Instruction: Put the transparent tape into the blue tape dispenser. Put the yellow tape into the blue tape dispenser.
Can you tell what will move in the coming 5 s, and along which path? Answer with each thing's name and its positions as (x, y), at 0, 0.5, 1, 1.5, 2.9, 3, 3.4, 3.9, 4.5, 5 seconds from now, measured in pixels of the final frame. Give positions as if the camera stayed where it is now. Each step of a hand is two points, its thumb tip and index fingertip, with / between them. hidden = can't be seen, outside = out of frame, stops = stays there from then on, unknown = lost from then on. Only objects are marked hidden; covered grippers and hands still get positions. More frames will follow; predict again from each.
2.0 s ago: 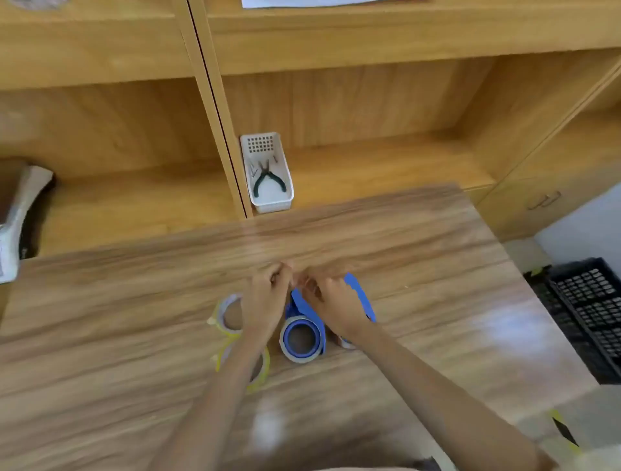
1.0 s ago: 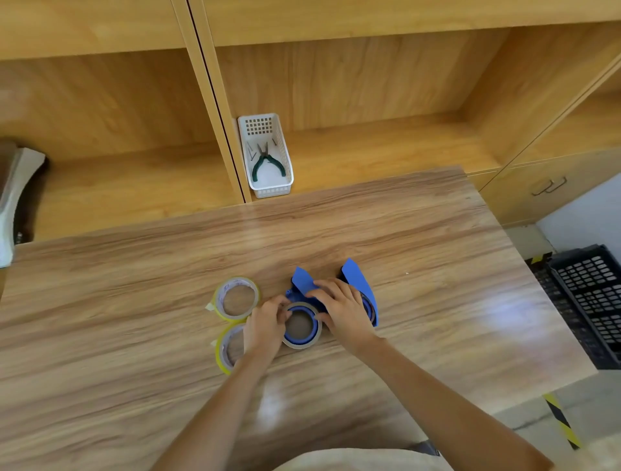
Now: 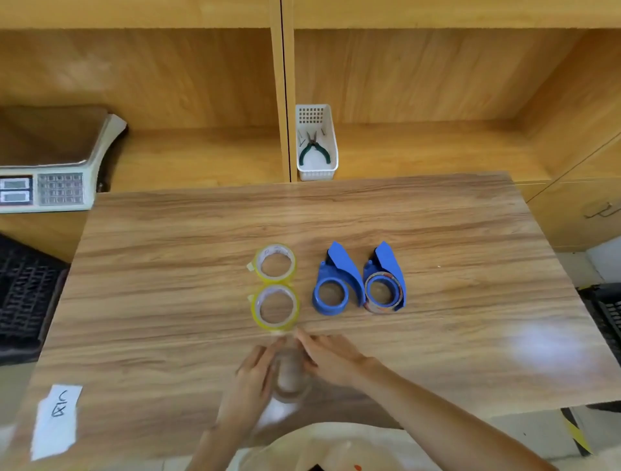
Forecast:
transparent tape roll with red print: (382, 293) (382, 293) (385, 289) (380, 289) (289, 371) (289, 374) (290, 380) stops
yellow tape roll: (276, 308) (276, 308) (276, 308) (276, 308) (276, 308) (276, 308) (276, 307) (282, 308) (326, 285) (325, 292)
left hand: (278, 367)/(285, 338) (290, 350)/(303, 309) (371, 284)/(376, 260) (360, 284)/(385, 253) (271, 372)/(287, 346) (272, 374)/(288, 348) (258, 329)/(267, 306) (260, 342)/(269, 324) (309, 322)/(313, 307) (310, 341)/(315, 313)
right hand: (304, 360)/(298, 334) (318, 329)/(307, 307) (400, 291)/(395, 263) (416, 293)/(406, 263) (304, 364)/(293, 345) (305, 368)/(293, 346) (306, 324)/(284, 304) (318, 313)/(291, 303) (361, 286)/(340, 293) (347, 294)/(340, 295)

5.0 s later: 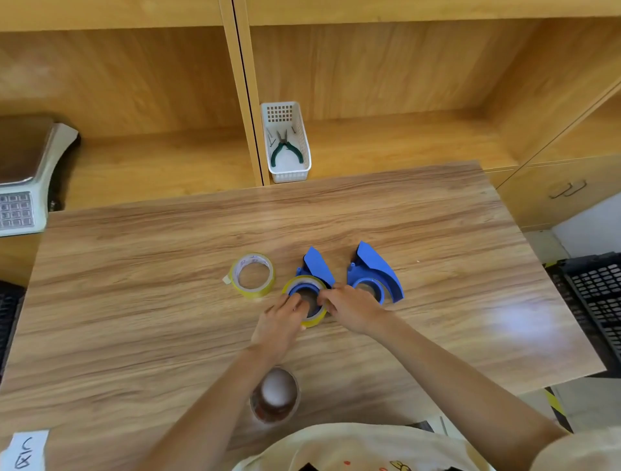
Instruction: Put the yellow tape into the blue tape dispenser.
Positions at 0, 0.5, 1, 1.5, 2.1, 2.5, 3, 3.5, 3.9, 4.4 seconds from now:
yellow tape roll: (252, 275) (252, 275) (252, 275) (252, 281) (293, 238) (367, 273) (369, 291) stops
left hand: (294, 353)/(297, 324) (291, 339)/(301, 317) (303, 342)/(304, 313) (230, 312)/(242, 300) (280, 268)/(289, 256) (348, 300)/(357, 294) (348, 316)/(357, 313) (342, 318)/(359, 307) (341, 315)/(359, 309) (308, 289)/(309, 269)
right hand: (329, 301)/(322, 302) (333, 291)/(332, 266) (330, 286)/(329, 261) (282, 293)/(264, 282) (319, 246)/(311, 243) (388, 285)/(383, 283) (389, 310)/(383, 302) (399, 297)/(394, 273) (399, 306)/(391, 275) (330, 286)/(332, 262)

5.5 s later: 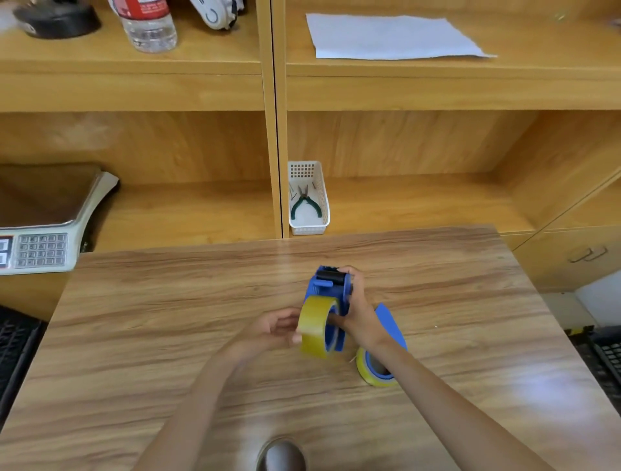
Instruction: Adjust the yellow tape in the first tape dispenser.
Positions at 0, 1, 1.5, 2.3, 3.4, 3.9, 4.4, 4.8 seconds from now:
yellow tape roll: (319, 326) (317, 362) (327, 380) (332, 384) (337, 386) (337, 390) (339, 392) (341, 393)
blue tape dispenser: (330, 305) (329, 332) (334, 347) (334, 346) (337, 348) (339, 352) (341, 353) (345, 354)
left hand: (309, 337)/(315, 311) (329, 345)/(300, 305) (338, 347)/(328, 299) (344, 350)/(331, 305) (348, 388)/(342, 317) (348, 368)/(340, 314) (351, 367)/(341, 316) (351, 394)/(345, 328)
right hand: (322, 316)/(338, 273) (324, 336)/(331, 318) (330, 331)/(338, 338) (341, 325)/(340, 321) (349, 310)/(349, 318) (351, 310)/(351, 316) (349, 303)/(354, 307) (357, 299)/(361, 303)

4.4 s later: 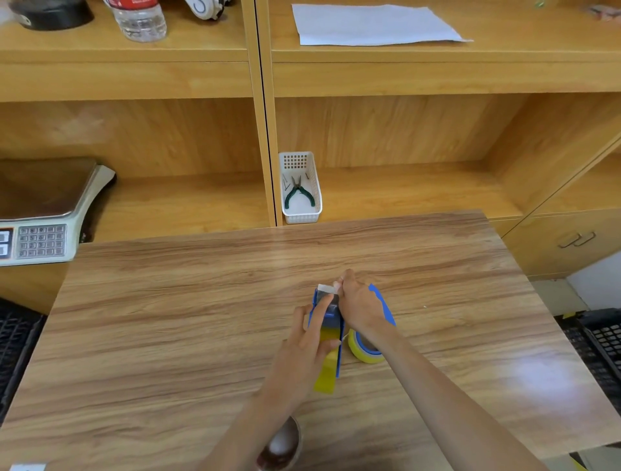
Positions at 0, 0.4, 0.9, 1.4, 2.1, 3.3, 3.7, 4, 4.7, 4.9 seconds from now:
yellow tape roll: (328, 360) (330, 363) (336, 362) (323, 357) (308, 343) (310, 346) (305, 343) (303, 347) (307, 354) (307, 354)
blue tape dispenser: (328, 323) (333, 325) (339, 326) (329, 322) (312, 311) (316, 325) (311, 321) (308, 325) stops
left hand: (339, 337)/(329, 290) (339, 363)/(333, 302) (343, 371)/(344, 306) (331, 371)/(329, 302) (323, 347)/(311, 290) (299, 340)/(297, 293) (290, 338)/(290, 289) (286, 342)/(288, 298) (298, 325)/(310, 308) (311, 330)/(326, 320)
right hand: (338, 282)/(344, 286) (346, 279)/(351, 282) (354, 276)/(355, 281) (357, 294)/(342, 302) (325, 286)/(320, 293) (300, 299)/(321, 301) (298, 297)/(319, 307) (302, 307)/(310, 308) (360, 313)/(359, 284) (357, 346)/(369, 299)

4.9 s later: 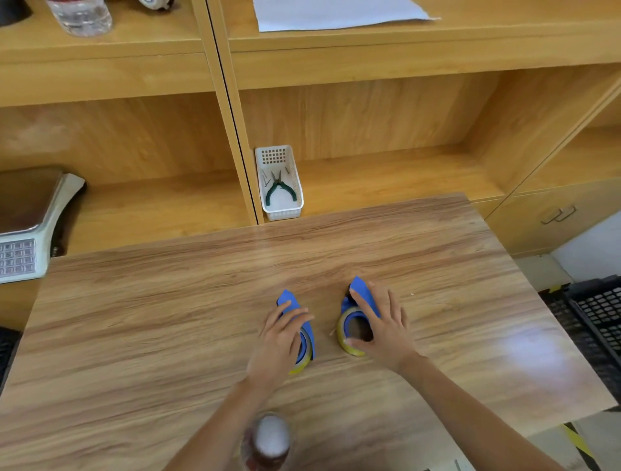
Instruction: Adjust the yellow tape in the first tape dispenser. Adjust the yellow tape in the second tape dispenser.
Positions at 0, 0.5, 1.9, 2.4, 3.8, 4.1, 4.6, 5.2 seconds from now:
yellow tape roll: (358, 331) (356, 331) (332, 327) (330, 329) (328, 335) (326, 333) (329, 336) (324, 343)
blue tape dispenser: (360, 311) (359, 311) (325, 297) (327, 299) (328, 304) (325, 302) (330, 306) (327, 311)
left hand: (296, 328)/(311, 317) (298, 341)/(315, 329) (321, 327)/(324, 309) (331, 317)/(320, 283) (325, 309)/(314, 273) (328, 311)/(315, 268) (332, 328)/(319, 273) (334, 324)/(318, 270)
right hand: (345, 339)/(354, 291) (347, 351)/(345, 305) (322, 314)/(329, 264) (324, 315)/(332, 282) (333, 292)/(337, 292) (335, 284)/(335, 288) (337, 281)/(341, 284) (329, 286)/(338, 288)

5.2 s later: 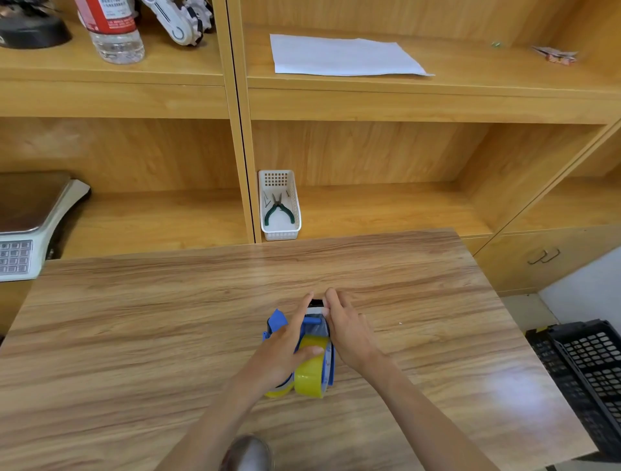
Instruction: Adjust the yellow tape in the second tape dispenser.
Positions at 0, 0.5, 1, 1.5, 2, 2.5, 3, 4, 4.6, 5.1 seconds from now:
yellow tape roll: (311, 366) (305, 370) (310, 370) (307, 370) (310, 375) (315, 373) (309, 368) (306, 352) (334, 350) (333, 360)
blue tape dispenser: (316, 334) (311, 338) (317, 338) (318, 339) (320, 344) (323, 343) (317, 339) (312, 326) (339, 328) (337, 341)
left hand: (323, 346)/(311, 292) (317, 360)/(311, 296) (317, 376)/(320, 301) (321, 365)/(319, 300) (317, 398)/(319, 311) (336, 380)/(317, 305) (309, 346)/(313, 297) (294, 335)/(311, 286) (326, 330)/(330, 285) (321, 351)/(308, 305)
right hand: (321, 309)/(329, 311) (324, 309)/(327, 310) (328, 296)/(331, 303) (333, 297)/(336, 300) (339, 295)/(338, 298) (341, 288)/(342, 297) (339, 298)/(331, 303) (316, 324)/(324, 309) (339, 312)/(350, 279) (332, 323)/(349, 291)

